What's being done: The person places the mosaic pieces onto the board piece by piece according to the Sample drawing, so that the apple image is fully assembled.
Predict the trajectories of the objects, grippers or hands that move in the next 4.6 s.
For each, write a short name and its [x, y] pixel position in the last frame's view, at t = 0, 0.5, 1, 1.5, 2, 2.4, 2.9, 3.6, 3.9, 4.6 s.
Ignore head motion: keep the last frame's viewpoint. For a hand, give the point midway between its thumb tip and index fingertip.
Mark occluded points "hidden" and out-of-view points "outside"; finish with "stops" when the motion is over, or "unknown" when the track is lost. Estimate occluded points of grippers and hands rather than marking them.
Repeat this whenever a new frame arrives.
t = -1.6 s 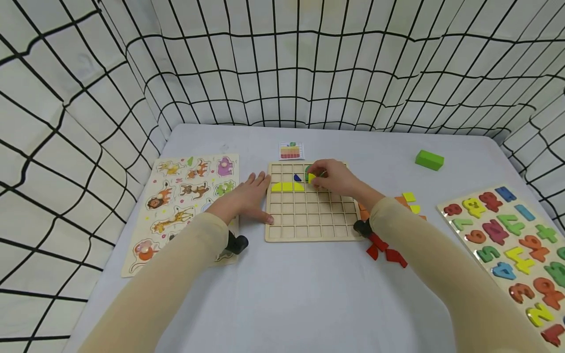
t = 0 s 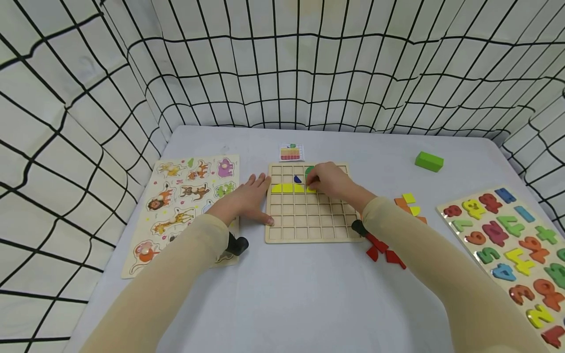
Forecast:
yellow mosaic piece: [409, 197] [409, 197] [409, 197] [409, 197] [409, 197] [383, 181] [330, 184] [320, 188] stops
right hand: [297, 187] [298, 189] [316, 179] [387, 194] [396, 198] [372, 182] [321, 182] [310, 186] [313, 184] [392, 200]

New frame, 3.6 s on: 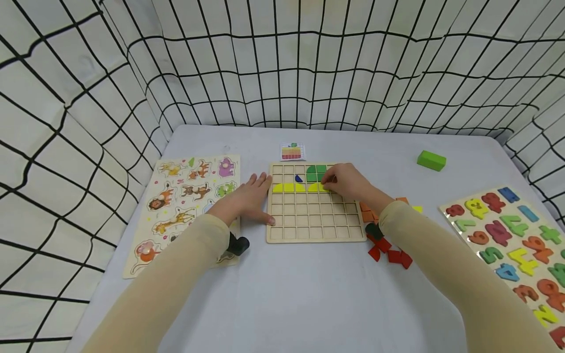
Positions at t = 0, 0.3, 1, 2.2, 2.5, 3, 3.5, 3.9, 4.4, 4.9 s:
yellow mosaic piece: [418, 209] [418, 209] [417, 210] [396, 190] [357, 183] [336, 185] stops
right hand: [311, 186] [315, 183] [394, 200] [378, 194] [345, 184] [323, 183] [323, 188] [331, 185] [369, 204] [371, 207]

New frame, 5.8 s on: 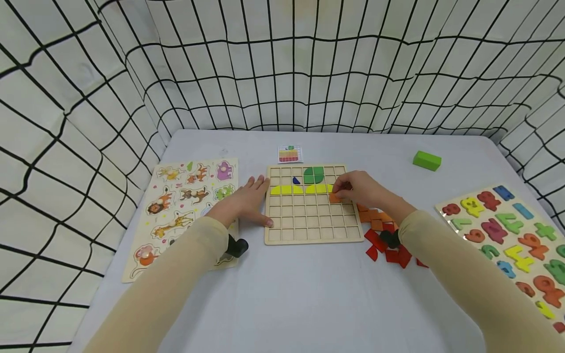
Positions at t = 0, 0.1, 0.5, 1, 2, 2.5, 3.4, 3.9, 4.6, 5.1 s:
orange square tile: hidden hidden hidden hidden [400, 201] [356, 199] [335, 208] stops
right hand: [323, 195] [323, 195] [322, 197] [342, 187] [387, 201] [346, 199] [323, 208] [327, 211] [350, 204] [350, 204]

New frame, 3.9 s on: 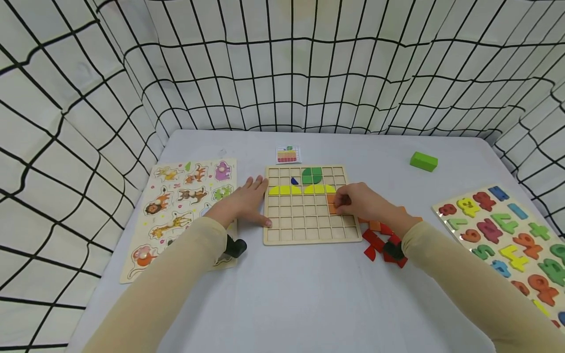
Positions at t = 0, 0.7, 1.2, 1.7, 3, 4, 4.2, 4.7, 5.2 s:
orange square tile: [360, 207] [360, 207] [361, 206] [333, 194] [320, 199] stops
orange square tile: hidden hidden hidden hidden hidden [401, 210] [401, 208] [350, 202] [323, 209]
right hand: [325, 211] [347, 204] [348, 205] [321, 195] [312, 196] [386, 211] [387, 209] [341, 201] [311, 206]

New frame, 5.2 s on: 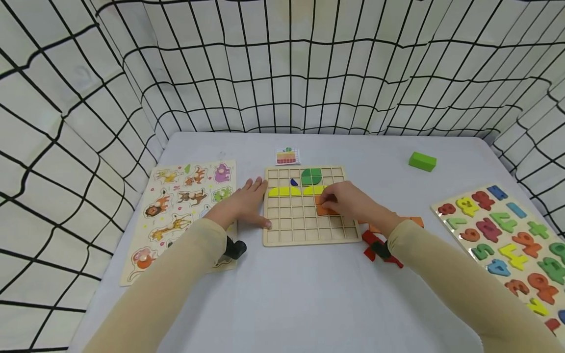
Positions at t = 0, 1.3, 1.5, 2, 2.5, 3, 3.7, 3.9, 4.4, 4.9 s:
orange square tile: [362, 218] [362, 218] [362, 218] [363, 218] [351, 206] [312, 200] [308, 200] stops
right hand: [311, 206] [338, 203] [352, 206] [349, 218] [340, 207] [301, 197] [296, 199] [296, 200] [319, 199] [378, 208]

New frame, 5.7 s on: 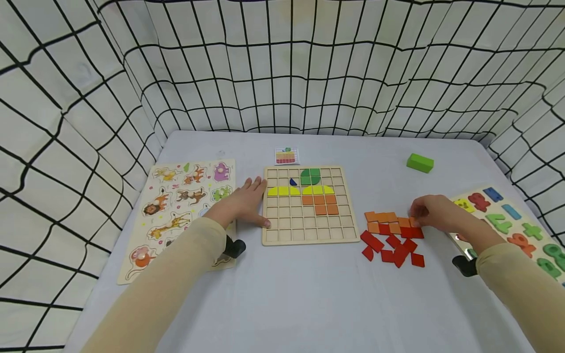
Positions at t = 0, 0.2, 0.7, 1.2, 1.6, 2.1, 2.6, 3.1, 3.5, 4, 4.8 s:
orange square tile: [414, 222] [414, 220] [356, 204] [311, 210] stops
orange square tile: [370, 216] [370, 216] [370, 216] [370, 216] [370, 216] [370, 216] [370, 216] [370, 215] [365, 209] [314, 200] [296, 200]
right hand: [398, 220] [400, 218] [345, 204] [300, 205] [296, 207] [299, 208] [349, 208] [358, 216] [353, 209] [303, 201] [284, 198]

